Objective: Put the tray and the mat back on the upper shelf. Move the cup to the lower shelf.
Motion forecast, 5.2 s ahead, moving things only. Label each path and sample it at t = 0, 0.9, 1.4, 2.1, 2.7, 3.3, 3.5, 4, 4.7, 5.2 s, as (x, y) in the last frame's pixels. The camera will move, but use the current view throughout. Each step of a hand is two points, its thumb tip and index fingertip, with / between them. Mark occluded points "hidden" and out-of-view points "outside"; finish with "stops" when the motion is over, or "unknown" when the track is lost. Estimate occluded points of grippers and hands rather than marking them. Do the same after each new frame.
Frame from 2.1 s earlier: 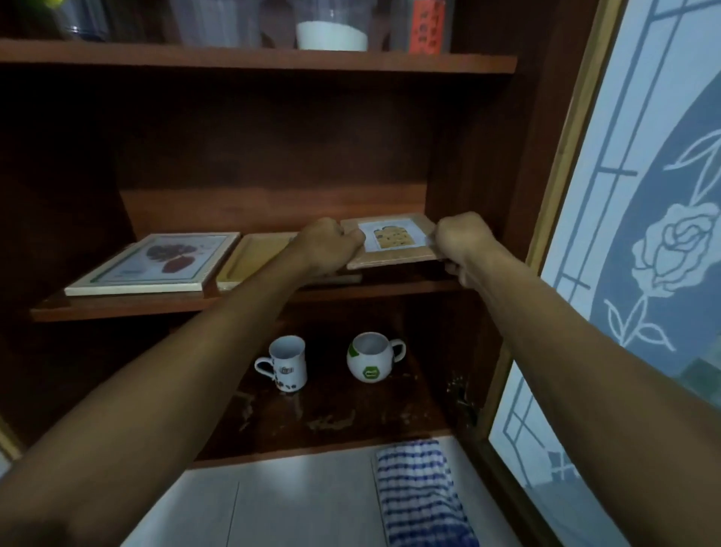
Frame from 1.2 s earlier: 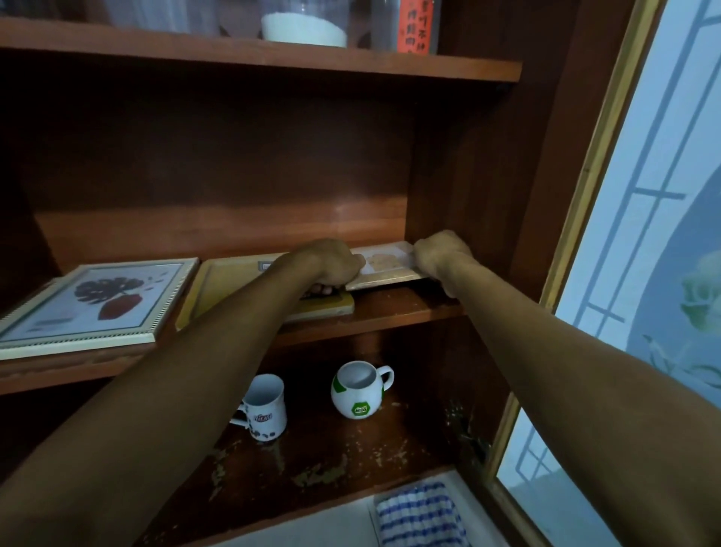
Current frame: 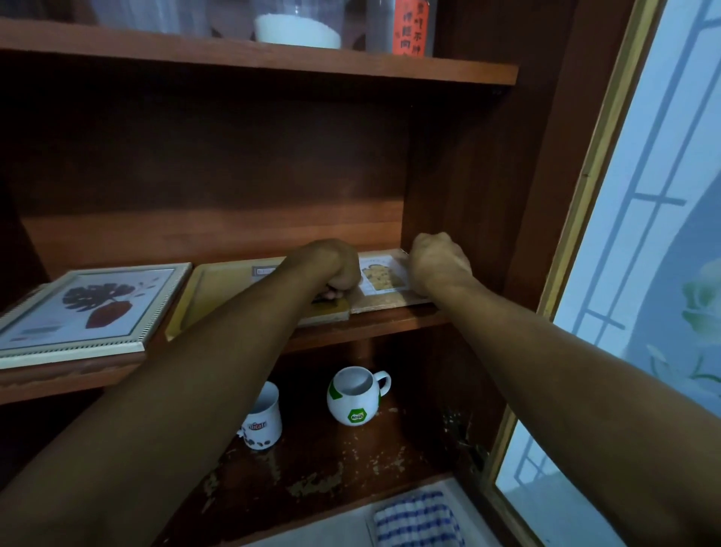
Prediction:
tall white mug with red print: (261, 418) (261, 418) (261, 418) (261, 418) (261, 418) (261, 418) (258, 405) (258, 411) (258, 421) (261, 473)
left hand: (356, 276)/(339, 294) (357, 279)/(341, 267) (364, 344)/(348, 311) (297, 485)/(290, 397) (305, 443)/(286, 378) (285, 415)/(265, 369) (286, 410)/(261, 369) (285, 409)/(261, 371) (286, 412)/(262, 379) (294, 436)/(264, 404)
right hand: (405, 260)/(418, 254) (394, 286)/(403, 267) (384, 345)/(395, 302) (339, 490)/(339, 396) (341, 445)/(345, 381) (330, 413)/(354, 365) (327, 401)/(359, 364) (322, 405)/(358, 374) (325, 400)/(358, 364) (322, 430)/(359, 368)

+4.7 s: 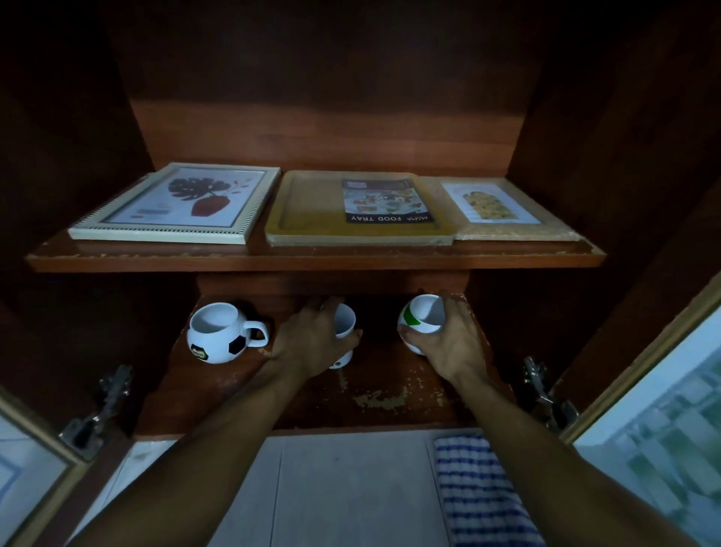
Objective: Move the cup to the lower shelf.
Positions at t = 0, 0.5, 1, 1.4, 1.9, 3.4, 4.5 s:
tall white mug with red print: (340, 333) (356, 385) (309, 516) outside hidden hidden hidden
round white mug with green patches: (422, 321) (427, 336) (429, 385) (429, 476) outside hidden hidden
left hand: (361, 331)/(339, 296) (376, 353)/(347, 318) (362, 422)/(332, 363) (313, 541)/(283, 453) outside unknown
right hand: (400, 327)/(436, 299) (403, 354)/(445, 302) (397, 422)/(457, 337) outside/(466, 431) outside unknown

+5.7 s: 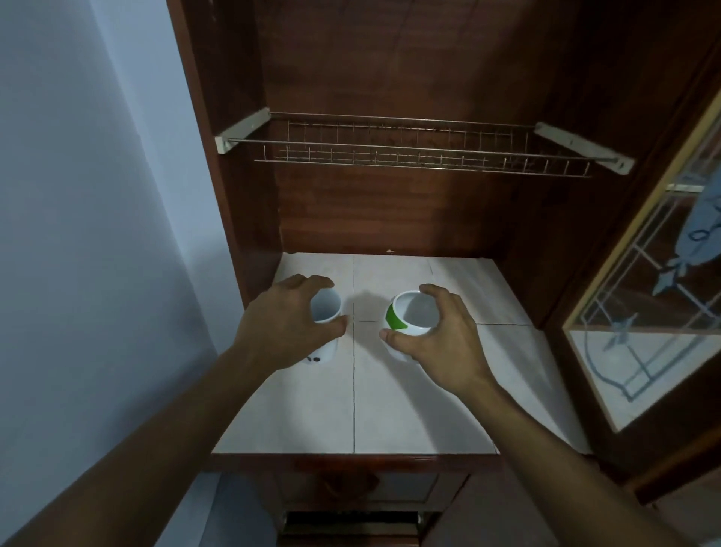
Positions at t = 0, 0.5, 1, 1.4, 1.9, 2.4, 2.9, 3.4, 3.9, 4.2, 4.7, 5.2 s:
tall white mug with red print: (323, 323) (313, 286) (313, 278) (312, 278) (313, 275) (305, 276) stops
round white mug with green patches: (411, 321) (383, 298) (368, 281) stops
left hand: (349, 317)/(327, 281) (332, 288)/(318, 259) (330, 278)/(313, 256) (329, 275)/(312, 257) (331, 275)/(313, 249) (348, 276)/(346, 239) (374, 289)/(374, 243) (394, 340)/(391, 280) (386, 403)/(383, 328) (401, 455)/(391, 367) outside/(507, 466) outside
right hand: (381, 334)/(420, 283) (356, 303)/(389, 270) (346, 281)/(373, 255) (340, 279)/(369, 255) (336, 282)/(367, 255) (363, 276)/(391, 236) (400, 298)/(421, 249) (425, 347)/(442, 283) (434, 414)/(457, 330) (470, 466)/(495, 365) outside/(637, 481) outside

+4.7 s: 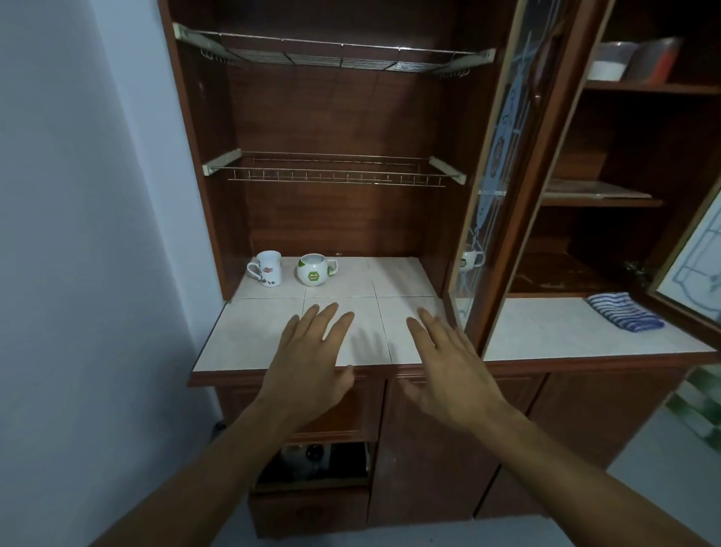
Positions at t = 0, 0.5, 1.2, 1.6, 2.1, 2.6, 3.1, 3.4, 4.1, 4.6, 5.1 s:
left hand: (355, 367)/(352, 311) (387, 400)/(383, 338) (577, 398)/(568, 334) (620, 372)/(610, 312) (634, 349)/(615, 301) (604, 323)/(586, 284) (563, 294)/(552, 260) (540, 284)/(531, 249) (496, 262)/(484, 232) (483, 247)/(457, 233) (476, 245)/(455, 239)
right hand: (396, 373)/(408, 309) (439, 395)/(454, 323) (624, 411)/(618, 341) (646, 383)/(641, 326) (666, 347)/(651, 300) (627, 315)/(615, 277) (585, 292)/(576, 260) (562, 277)/(554, 246) (504, 262)/(500, 234) (478, 262)/(474, 242) (471, 268)/(464, 247)

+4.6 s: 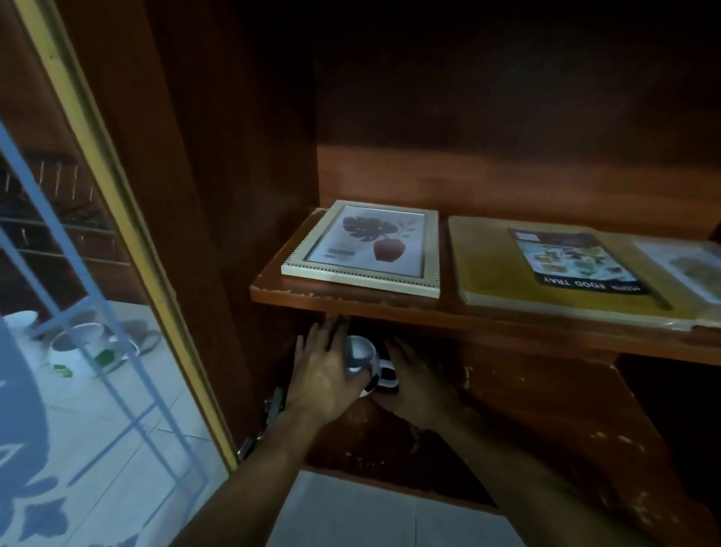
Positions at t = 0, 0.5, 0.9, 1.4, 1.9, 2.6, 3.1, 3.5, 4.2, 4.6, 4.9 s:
black and white soccer ball mug: (360, 363) (361, 360) (362, 362) (368, 359) (374, 373) (410, 499) outside outside hidden hidden hidden
left hand: (373, 363)/(342, 320) (370, 352)/(347, 325) (374, 353)/(348, 335) (380, 353)/(356, 322) (387, 370)/(361, 327) (448, 524)/(397, 421) outside/(413, 541) outside unknown
right hand: (368, 388)/(384, 336) (352, 396)/(368, 339) (349, 398)/(368, 342) (353, 399)/(371, 337) (356, 420)/(372, 352) outside/(412, 470) outside outside unknown

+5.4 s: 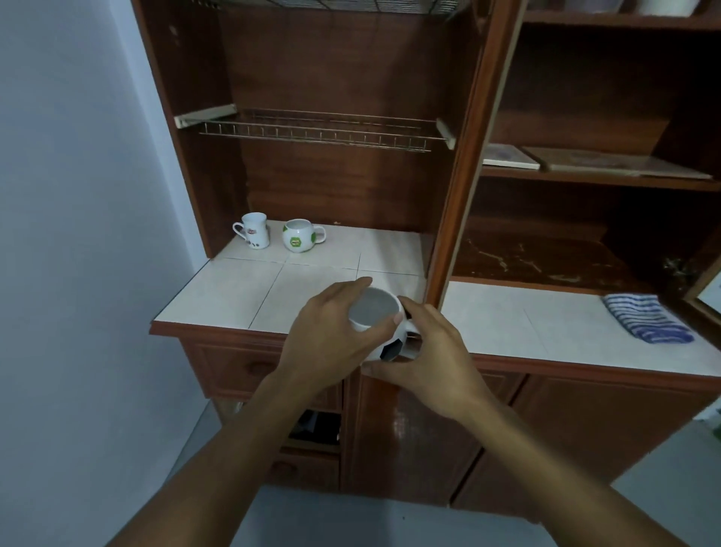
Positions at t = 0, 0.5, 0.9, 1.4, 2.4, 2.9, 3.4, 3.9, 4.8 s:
black and white soccer ball mug: (377, 323) (297, 282) (303, 266) (315, 247) (347, 229) (359, 227) (362, 229) (362, 233) (357, 230)
left hand: (400, 314)/(368, 277) (310, 276)/(305, 248) (318, 263)/(309, 234) (326, 243)/(319, 221) (356, 227)/(350, 213) (366, 226)/(362, 213) (370, 229)/(365, 218) (370, 234)/(365, 221) (355, 231)/(355, 214)
right hand: (361, 367)/(383, 305) (273, 320)/(302, 267) (283, 295)/(309, 251) (297, 274)/(318, 239) (334, 249)/(352, 223) (347, 245)/(365, 223) (350, 248)/(367, 226) (350, 250)/(366, 230) (350, 252)/(379, 231)

